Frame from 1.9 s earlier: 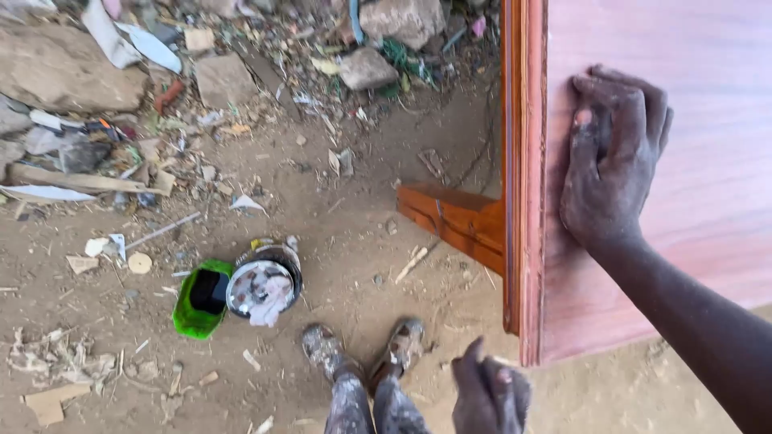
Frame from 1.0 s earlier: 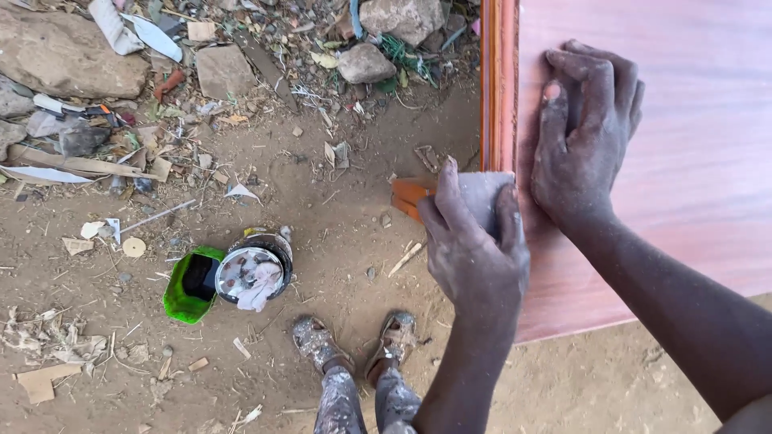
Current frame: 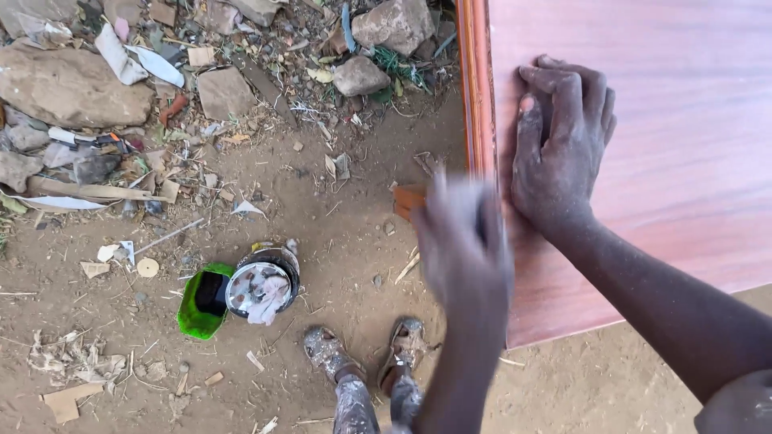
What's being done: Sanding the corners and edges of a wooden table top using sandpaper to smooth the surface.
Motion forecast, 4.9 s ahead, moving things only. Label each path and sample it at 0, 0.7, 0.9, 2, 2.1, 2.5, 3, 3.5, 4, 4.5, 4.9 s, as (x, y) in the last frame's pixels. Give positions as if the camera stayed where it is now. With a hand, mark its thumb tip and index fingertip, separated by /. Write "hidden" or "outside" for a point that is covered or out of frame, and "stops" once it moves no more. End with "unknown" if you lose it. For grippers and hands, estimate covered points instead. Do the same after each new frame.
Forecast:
folded gray sandpaper: (468, 211) (476, 282) (462, 104) (481, 322) (490, 322) (486, 131) (488, 140) (496, 187) (471, 276) (469, 256) (471, 265)
left hand: (492, 199)/(435, 174) (492, 269)/(445, 245) (485, 112)/(430, 89) (491, 312)/(452, 281) (476, 310)/(460, 280) (464, 117)/(465, 111) (471, 115)/(453, 100) (481, 154)/(460, 132) (493, 274)/(443, 237) (488, 255)/(441, 220) (487, 253)/(446, 229)
right hand: (531, 98)/(526, 79) (536, 103)/(530, 77) (532, 100)/(528, 79) (535, 106)/(530, 87) (533, 107)/(531, 86) (530, 104)/(533, 87) (533, 104)/(533, 90) stops

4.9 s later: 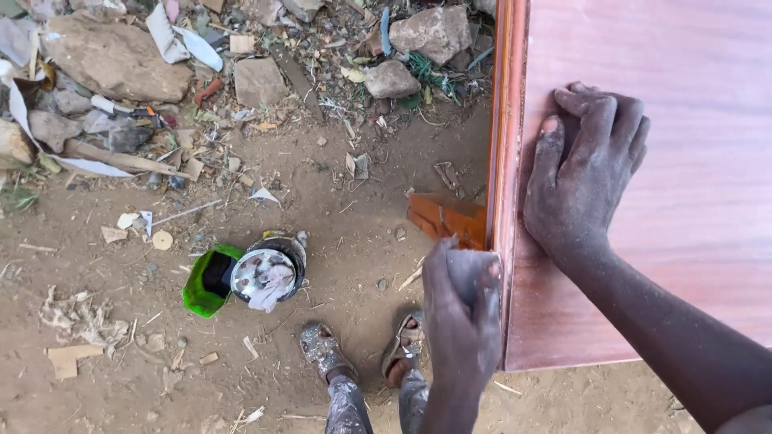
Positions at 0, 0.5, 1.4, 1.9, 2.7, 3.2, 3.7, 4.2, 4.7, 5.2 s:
folded gray sandpaper: (473, 277) (474, 225) (470, 268) (467, 320) (490, 288) (514, 61) (472, 152) outside outside outside
left hand: (491, 267)/(453, 238) (495, 224)/(447, 185) (486, 257)/(453, 233) (488, 309)/(448, 283) (471, 270)/(474, 240) (508, 16)/(496, 14) (496, 144)/(444, 116) outside outside outside
right hand: (555, 126)/(562, 107) (556, 122)/(565, 106) (551, 125)/(564, 115) (554, 123)/(564, 106) (563, 123)/(561, 102) (568, 121)/(561, 101) (531, 7)/outside outside outside outside

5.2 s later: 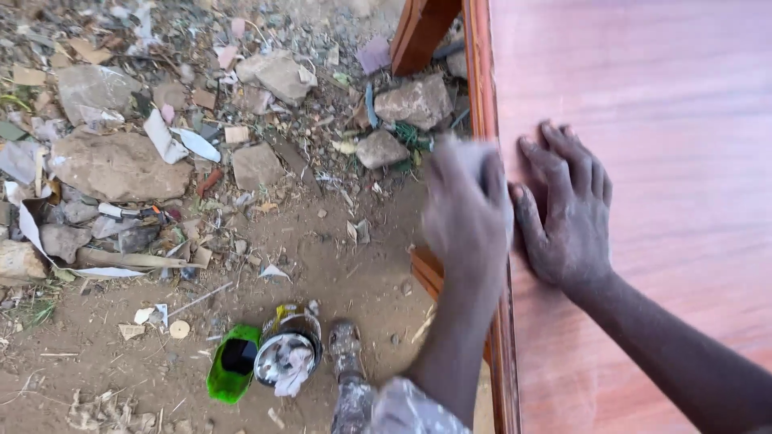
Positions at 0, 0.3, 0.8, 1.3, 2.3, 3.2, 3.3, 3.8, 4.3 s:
folded gray sandpaper: (475, 166) (488, 325) (484, 306) (490, 333) (499, 300) (488, 278) (485, 309) (512, 350) outside
left hand: (492, 155)/(451, 140) (510, 313)/(460, 291) (507, 295)/(460, 275) (509, 326)/(487, 306) (514, 292)/(472, 263) (501, 294)/(469, 252) (501, 324)/(485, 301) (531, 389)/(519, 371) outside
right hand: (517, 189)/(526, 144) (514, 190)/(525, 142) (519, 147)/(506, 97) (520, 142)/(508, 94) (536, 217)/(533, 168) (536, 253)/(524, 207) (505, 295)/(480, 264) (540, 306)/(509, 267) (574, 251)/(568, 240)

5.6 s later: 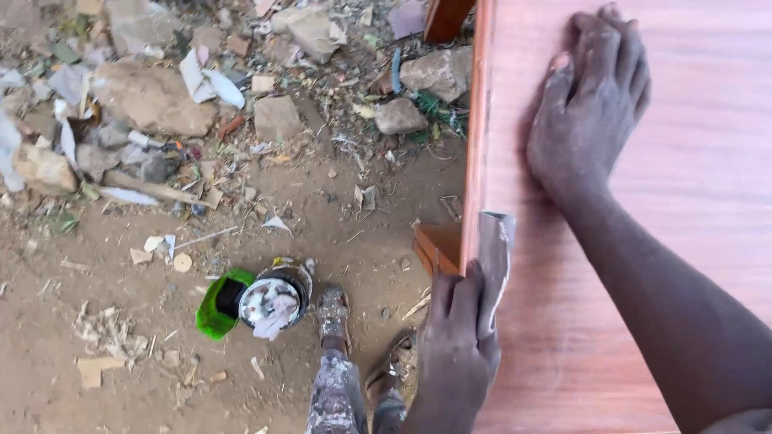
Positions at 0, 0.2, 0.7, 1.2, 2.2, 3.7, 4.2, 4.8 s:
folded gray sandpaper: (495, 268) (498, 53) (492, 62) (495, 21) (491, 304) hidden (400, 421) (411, 394)
left hand: (484, 304)/(479, 267) (495, 97)/(489, 96) (482, 108)/(482, 90) (504, 53)/(489, 69) (484, 323)/(472, 297) unknown
right hand: (563, 66)/(573, 25) (555, 53)/(567, 11) (515, 46)/(558, 1) (515, 40)/outside (514, 47)/(553, 9) (557, 57)/(584, 41) (450, 262)/(514, 199) (442, 294)/(499, 216)

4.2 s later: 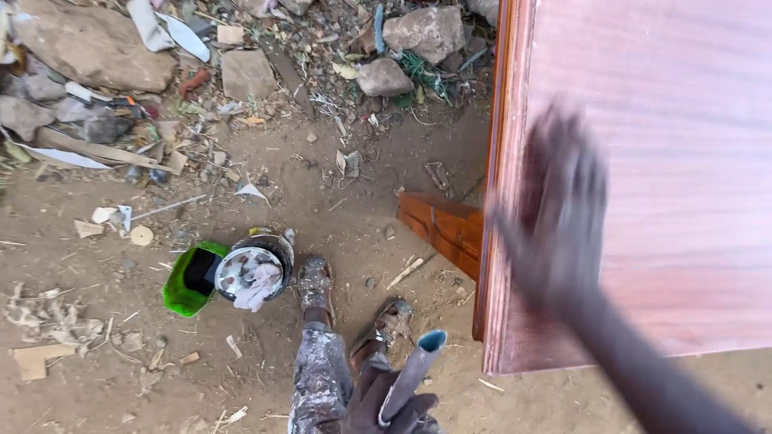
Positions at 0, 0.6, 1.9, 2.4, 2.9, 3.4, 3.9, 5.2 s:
folded gray sandpaper: (413, 376) (432, 344) (464, 321) (463, 339) (437, 362) (466, 327) (463, 351) (472, 249)
left hand: (431, 395)/(409, 383) (428, 355)/(433, 334) (478, 328)/(448, 297) (480, 343)/(445, 310) (450, 376)/(420, 336) (483, 335)/(442, 305) (482, 356)/(434, 326) (491, 247)/(445, 236)
right hand: (490, 192)/(566, 116) (482, 227)/(550, 135) (497, 139)/(544, 69) (502, 135)/(549, 77) (523, 138)/(544, 100) (533, 298)/(551, 243) (526, 300)/(549, 244) (529, 303)/(554, 249)

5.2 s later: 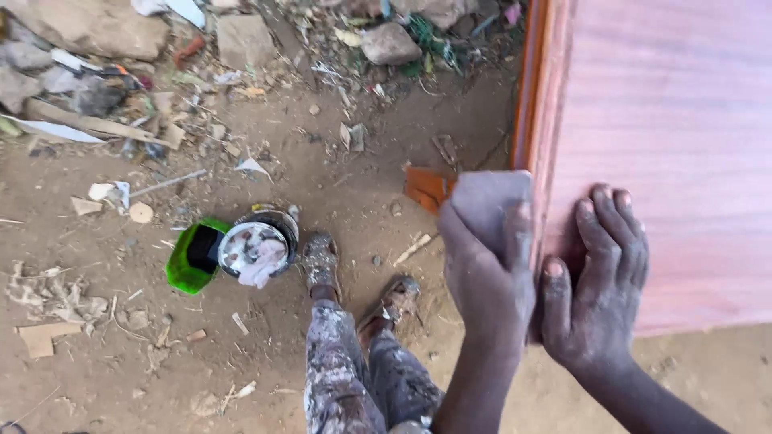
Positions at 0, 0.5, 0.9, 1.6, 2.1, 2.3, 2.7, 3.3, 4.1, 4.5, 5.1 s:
folded gray sandpaper: (492, 212) (468, 319) (501, 245) (501, 72) (489, 150) (512, 36) outside outside outside outside outside
left hand: (515, 208)/(462, 199) (468, 312)/(472, 300) (522, 235)/(470, 219) (530, 78)/(471, 84) (521, 137)/(461, 139) (539, 23)/(475, 35) outside outside outside outside outside
right hand: (559, 266)/(587, 207) (559, 256)/(586, 196) (597, 40)/outside outside outside outside outside outside outside outside outside

